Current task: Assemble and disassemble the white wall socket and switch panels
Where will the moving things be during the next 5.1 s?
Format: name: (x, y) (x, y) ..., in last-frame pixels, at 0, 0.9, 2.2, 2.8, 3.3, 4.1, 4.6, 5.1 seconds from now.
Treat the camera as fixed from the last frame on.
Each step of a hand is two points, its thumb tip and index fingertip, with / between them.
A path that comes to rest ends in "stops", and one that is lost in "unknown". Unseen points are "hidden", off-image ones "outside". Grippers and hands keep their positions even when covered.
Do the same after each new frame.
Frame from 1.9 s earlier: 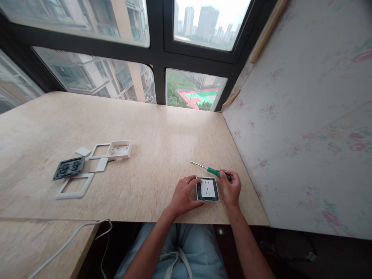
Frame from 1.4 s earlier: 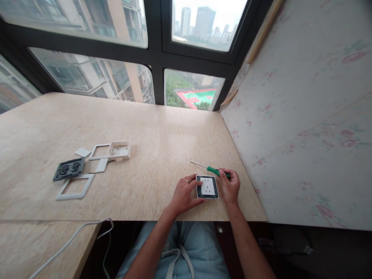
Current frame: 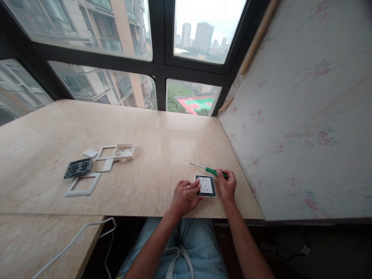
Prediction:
left hand: (202, 197)/(202, 188) (202, 196)/(201, 188) (202, 196)/(201, 192) (201, 195)/(198, 187) (197, 198)/(197, 180) (196, 198)/(197, 181) (196, 197)/(197, 181) (198, 198)/(196, 175)
right hand: (219, 170)/(221, 171) (219, 171)/(221, 171) (217, 171)/(219, 171) (217, 171)/(218, 171) (217, 172)/(217, 171) (212, 171)/(212, 169) (218, 171)/(217, 169) (218, 198)/(217, 195)

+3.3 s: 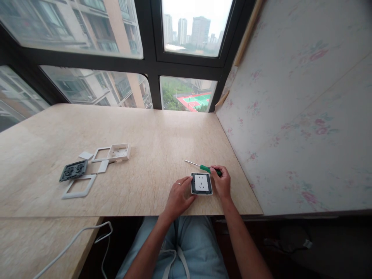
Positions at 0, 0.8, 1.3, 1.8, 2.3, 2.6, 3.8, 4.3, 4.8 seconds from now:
white socket panel with dark border: (201, 184) (201, 184) (201, 183) (201, 184) (203, 184) (220, 186) (240, 175) stops
left hand: (194, 196)/(193, 177) (192, 195)/(193, 178) (193, 195)/(193, 178) (195, 196)/(191, 173) (201, 196)/(195, 171) (218, 198)/(211, 175) (230, 187)/(230, 169) (193, 188)/(195, 184) (191, 193)/(194, 189)
right hand: (213, 168)/(213, 168) (208, 168)/(208, 166) (214, 167)/(213, 166) (214, 194)/(213, 192) (216, 196)/(214, 188) (226, 202)/(229, 191) (235, 197)/(234, 190) (207, 186)/(204, 178) (201, 178)/(201, 169)

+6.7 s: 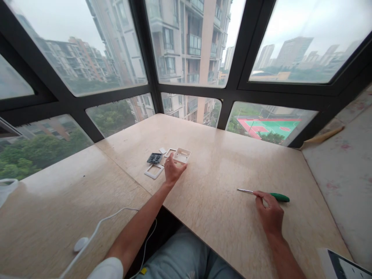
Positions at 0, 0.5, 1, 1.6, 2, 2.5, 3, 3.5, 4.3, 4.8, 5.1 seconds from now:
white square back box: (182, 156) (219, 203) (229, 214) (225, 214) (225, 214) (225, 214) (225, 214) (225, 214) (225, 214) (229, 213) (230, 214)
dark grey switch mechanism plate: (155, 158) (155, 158) (155, 158) (155, 158) (154, 159) (165, 161) (223, 198) (228, 211) (230, 212) stops
left hand: (186, 164)/(174, 152) (224, 217)/(208, 193) (235, 234)/(216, 198) (197, 202)/(200, 202) (198, 205)/(200, 202) (195, 203)/(198, 203) (197, 201)/(200, 201) (197, 200)/(199, 200) (198, 200)/(200, 200) (223, 222)/(220, 194) (225, 226)/(224, 196)
right hand: (259, 196)/(253, 193) (261, 196)/(253, 194) (260, 197)/(254, 194) (172, 168)/(170, 159) (152, 166)/(156, 152) (164, 172)/(166, 152) (219, 212)/(227, 186) (225, 226)/(228, 202) (230, 228)/(233, 204) (233, 229)/(238, 202) (232, 228)/(237, 203)

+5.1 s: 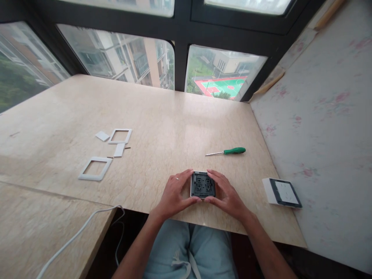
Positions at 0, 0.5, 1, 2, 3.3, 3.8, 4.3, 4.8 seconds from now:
wide white cover frame: (95, 168) (95, 168) (95, 168) (95, 168) (95, 168) (91, 182) (92, 179) (92, 179)
small metal screw: (110, 157) (110, 157) (110, 157) (110, 157) (111, 159) (110, 156) (186, 181) (195, 178)
left hand: (200, 200)/(194, 171) (199, 200)/(195, 172) (199, 198)/(196, 173) (201, 206)/(194, 171) (106, 160)/(110, 162) (110, 158)/(110, 160) (189, 183)/(186, 171) (192, 179)/(196, 177)

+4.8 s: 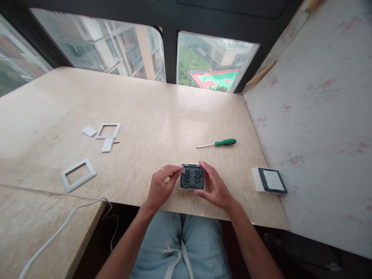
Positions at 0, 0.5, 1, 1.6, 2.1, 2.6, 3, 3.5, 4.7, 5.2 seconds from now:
small metal screw: (116, 143) (116, 143) (116, 143) (116, 143) (116, 143) (116, 143) (116, 143) (116, 143) (121, 147) (153, 151)
left hand: (180, 171)/(184, 169) (178, 174)/(187, 172) (178, 176)/(189, 174) (181, 180)/(186, 175) (181, 181)/(186, 173) (181, 182)/(185, 173) (190, 191)/(187, 165) (191, 194)/(188, 165) unknown

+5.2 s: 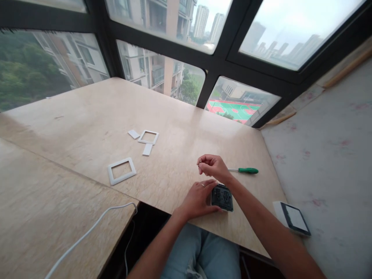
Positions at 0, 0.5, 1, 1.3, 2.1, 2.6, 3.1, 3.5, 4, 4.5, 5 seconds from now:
small metal screw: (198, 164) (231, 185) (238, 194) (238, 194) (232, 196) stops
right hand: (199, 166)/(197, 165) (231, 185)/(228, 186) (242, 193)/(239, 183) (237, 194)/(237, 189) (233, 198)/(231, 194) (233, 196)/(232, 191) (233, 199)/(233, 190) (236, 202)/(233, 195) (237, 199)/(232, 199) stops

